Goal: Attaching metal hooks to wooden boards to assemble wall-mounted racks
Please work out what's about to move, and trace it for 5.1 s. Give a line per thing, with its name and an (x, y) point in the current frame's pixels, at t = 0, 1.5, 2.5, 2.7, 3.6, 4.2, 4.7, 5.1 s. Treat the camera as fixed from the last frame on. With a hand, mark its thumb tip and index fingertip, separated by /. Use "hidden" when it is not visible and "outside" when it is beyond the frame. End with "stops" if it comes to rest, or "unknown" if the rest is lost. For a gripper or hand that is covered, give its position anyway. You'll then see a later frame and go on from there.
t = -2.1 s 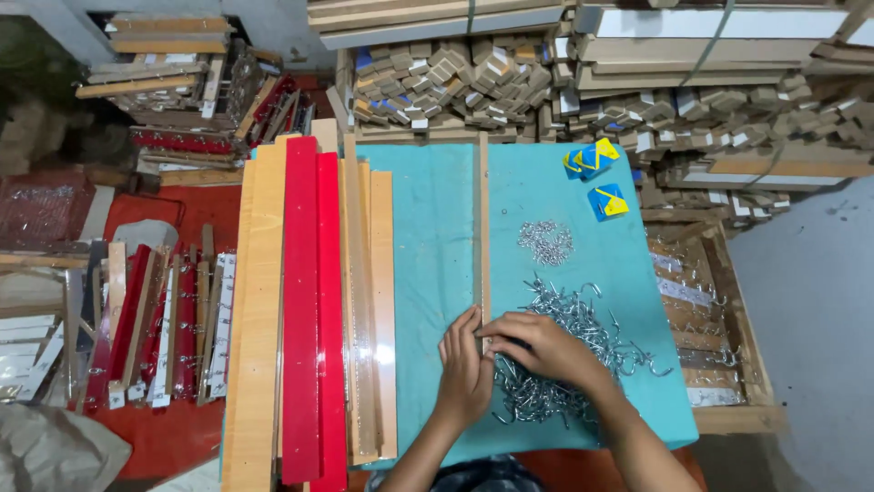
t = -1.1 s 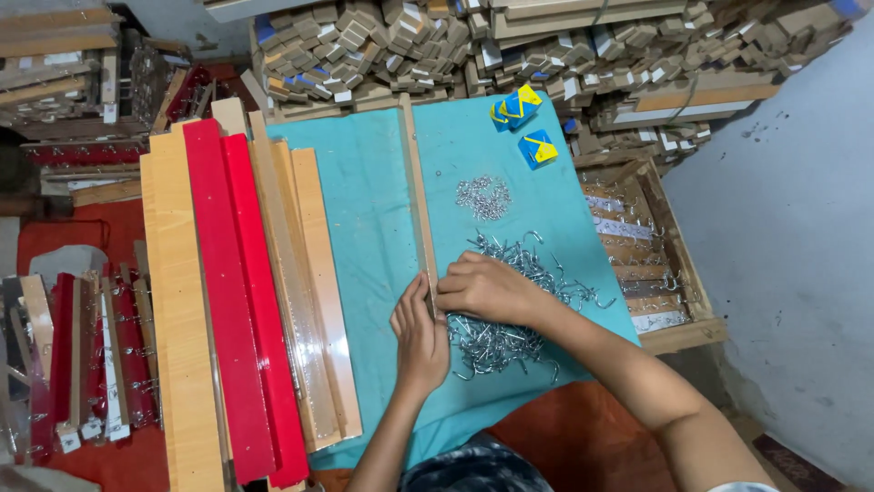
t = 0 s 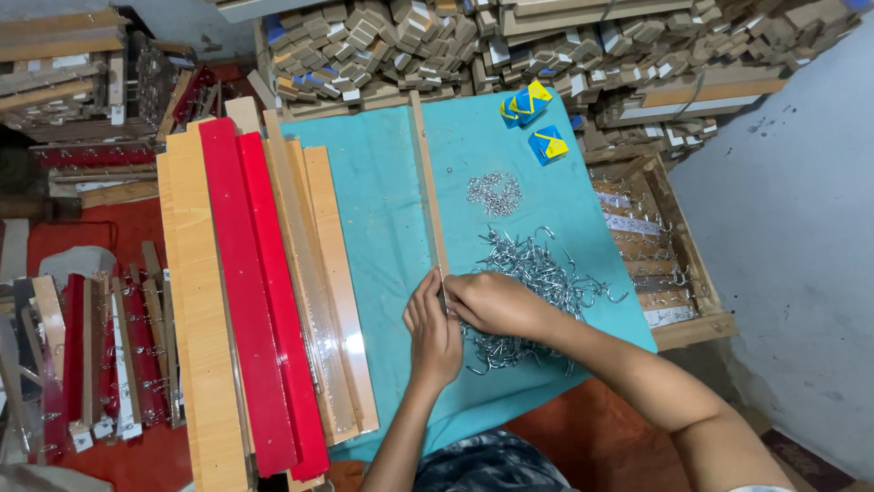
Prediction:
light wooden board: (433, 212) (432, 212) (431, 213) (430, 214) (418, 225) (416, 226) stops
metal hook: hidden hidden hidden hidden (501, 258) (512, 237) (517, 250) (503, 269)
left hand: (449, 314)/(442, 277) (447, 316)/(444, 277) (446, 320)/(443, 280) (441, 324)/(443, 279) (454, 342)/(426, 289) (466, 365)/(429, 293) (463, 354)/(433, 294) (471, 292)/(463, 253)
right hand: (452, 310)/(458, 306) (451, 304)/(455, 301) (448, 302)/(450, 302) (445, 304)/(456, 304) (505, 259)/(505, 252) (521, 225)/(518, 228) (525, 234)/(523, 246) (497, 281)/(515, 270)

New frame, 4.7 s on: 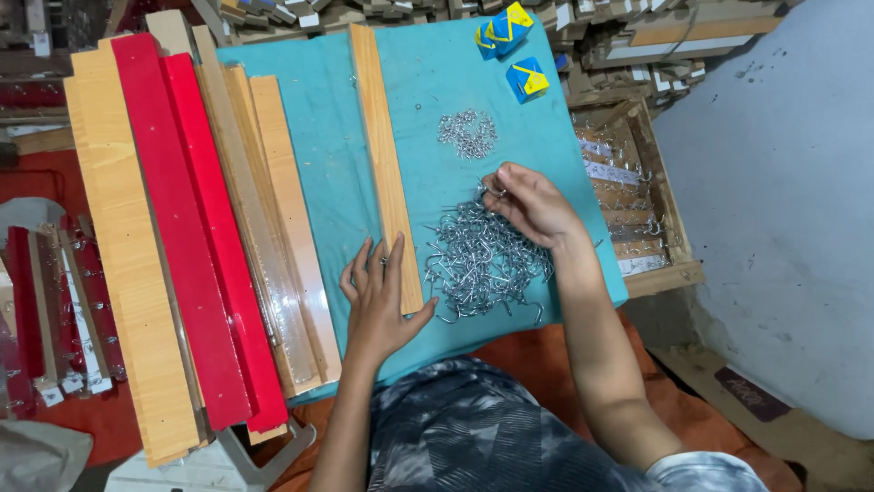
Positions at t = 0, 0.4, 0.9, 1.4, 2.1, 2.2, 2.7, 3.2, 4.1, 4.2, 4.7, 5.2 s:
metal hook: (493, 190) (477, 208) (465, 224) (457, 235) (395, 274) (398, 277) (398, 286) (405, 290) stops
metal hook: hidden hidden hidden hidden (388, 245) (386, 245) (384, 236) (391, 224) (404, 214) (408, 209) (398, 223) hidden
left hand: (436, 299)/(403, 236) (442, 232)/(433, 189) (449, 215)/(454, 219) (419, 223)/(431, 233) (366, 258)/(378, 247) (363, 261)/(373, 249) (360, 250)/(370, 239) (370, 236)/(380, 225) (380, 222)/(380, 206) (368, 226)/(371, 202) (375, 238)/(373, 203) (417, 246)/(399, 200)
right hand: (503, 172)/(501, 186) (470, 221)/(490, 209) (455, 243)/(451, 216) (459, 250)/(454, 229) (396, 288)/(392, 273) (397, 294)/(396, 280) (397, 296)/(400, 291) (408, 296)/(407, 294) (402, 219)/(397, 210) (406, 219)/(401, 213) (397, 229)/(390, 222) (439, 206)/(425, 183)

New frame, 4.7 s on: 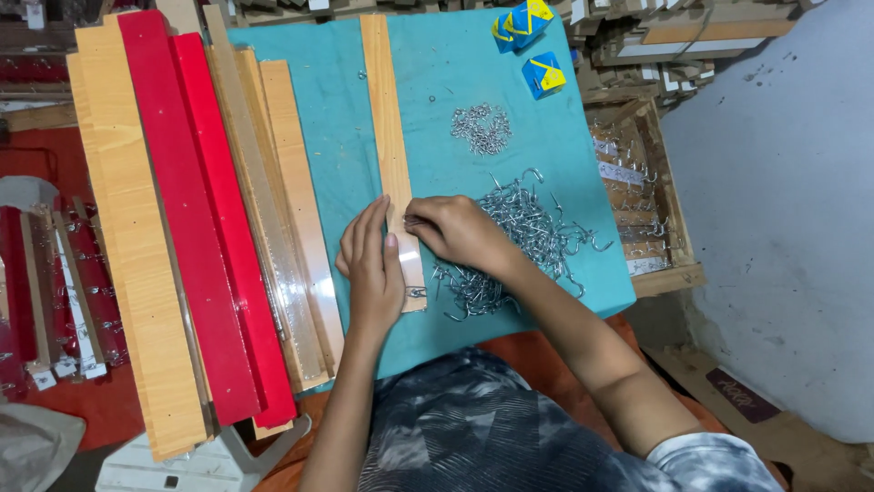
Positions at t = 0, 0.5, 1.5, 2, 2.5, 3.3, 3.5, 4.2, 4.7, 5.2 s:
metal hook: hidden hidden (412, 145) (412, 149) (404, 140) (394, 151) stops
metal hook: hidden hidden hidden (400, 166) (400, 166) (420, 181) (427, 176) (413, 81) (379, 90) (384, 85)
left hand: (389, 236)/(388, 201) (432, 246)/(414, 199) (409, 208)/(399, 168) (397, 199)/(390, 172) (396, 197)/(391, 170) (393, 200)/(401, 183) (398, 194)/(410, 178) (424, 203)/(413, 166) (426, 203)/(413, 168) (442, 229)/(419, 182)
right hand: (410, 227)/(403, 219) (453, 205)/(440, 181) (423, 160)/(416, 150) (405, 144)/(403, 132) (399, 154)/(399, 152) (422, 168)/(421, 141) (425, 187)/(420, 171) (399, 88)/(401, 84) (388, 98)/(388, 96) (427, 166)/(439, 143)

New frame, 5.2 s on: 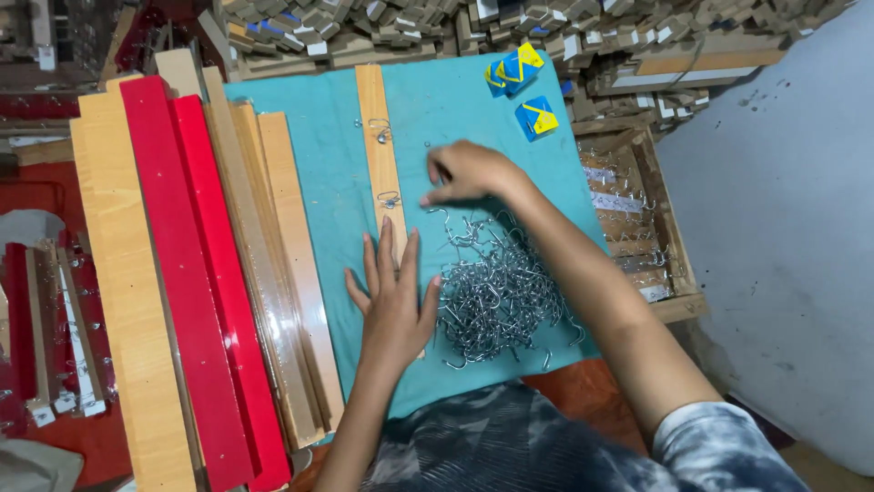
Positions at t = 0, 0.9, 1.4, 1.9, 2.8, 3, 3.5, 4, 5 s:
light wooden board: (388, 205) (386, 200) (387, 197) (392, 204) (625, 292) (701, 325) (710, 229) (632, 154) (606, 169)
metal hook: (413, 339) (413, 339) (413, 339) (416, 339) (486, 413) (520, 369) hidden hidden hidden
metal hook: (404, 269) (404, 269) (404, 269) (403, 269) (558, 361) (607, 357) (679, 233) hidden hidden
metal hook: (389, 200) (389, 200) (389, 200) (392, 197) (637, 309) (708, 340) (746, 245) hidden hidden
metal hook: (381, 130) (381, 130) (381, 130) (383, 132) (691, 255) (779, 325) (779, 257) hidden hidden
metal hook: hidden (384, 68) (382, 67) (386, 66) (811, 227) outside (849, 261) hidden hidden
left hand: (439, 276)/(416, 230) (447, 328)/(391, 268) (444, 321)/(391, 265) (432, 318)/(383, 266) (492, 452)/(464, 310) (545, 384)/(530, 301) (682, 218)/(677, 177) (627, 137)/(606, 111) (578, 172)/(564, 162)
right hand: (424, 207)/(436, 183) (381, 50)/(387, 44) (380, 51)/(385, 48) (369, 70)/(375, 70) (798, 212)/(796, 200) outside/(869, 306) (827, 273)/(805, 264) (625, 194)/(629, 178) (614, 201)/(609, 187)

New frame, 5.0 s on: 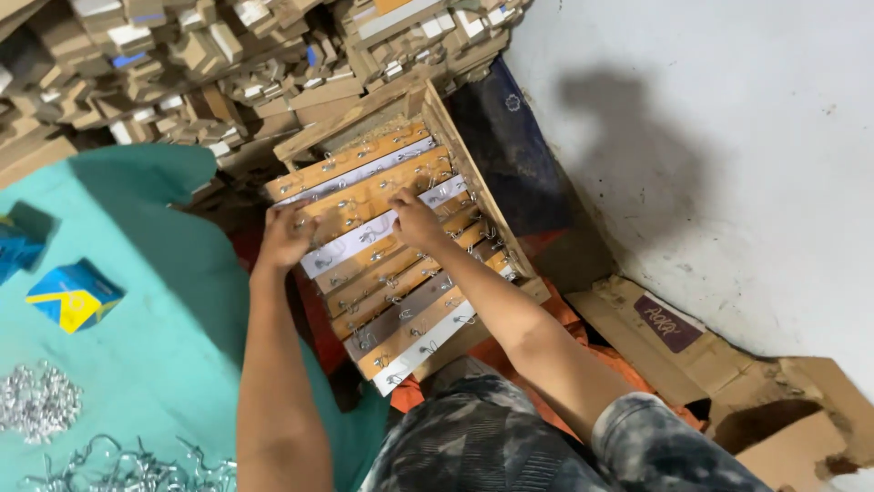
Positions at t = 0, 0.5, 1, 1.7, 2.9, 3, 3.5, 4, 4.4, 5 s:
light wooden board: (361, 195) (331, 213) (331, 213) hidden hidden hidden hidden hidden hidden hidden
left hand: (320, 219)/(307, 203) (280, 239)/(259, 205) outside outside outside outside outside outside outside outside
right hand: (396, 223)/(387, 204) (347, 267)/(332, 252) outside outside outside outside outside outside outside outside

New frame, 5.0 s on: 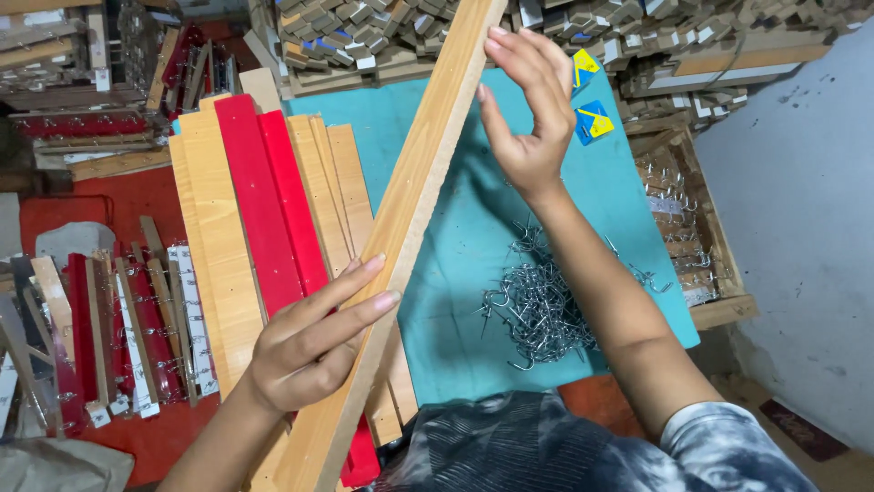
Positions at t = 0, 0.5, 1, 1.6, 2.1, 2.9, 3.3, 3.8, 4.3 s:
light wooden board: (407, 212) (404, 233) (388, 236) (413, 230) (418, 238) (416, 234) (416, 235) (430, 220) (432, 230)
left hand: (353, 322)/(376, 301) (380, 316)/(365, 338) (385, 273)/(399, 267) (442, 280)/(447, 275) (441, 317)/(444, 314) (438, 339)/(459, 302) (421, 350)/(453, 315) (419, 337)/(444, 313) (433, 313)/(443, 264)
right hand: (483, 82)/(489, 52) (481, 112)/(469, 67) (427, 301)/(405, 275) (447, 207)/(427, 192) (417, 212)/(420, 203) (399, 126)/(405, 145) (400, 127)/(411, 147) (415, 130)/(417, 140) (409, 144)/(433, 135)

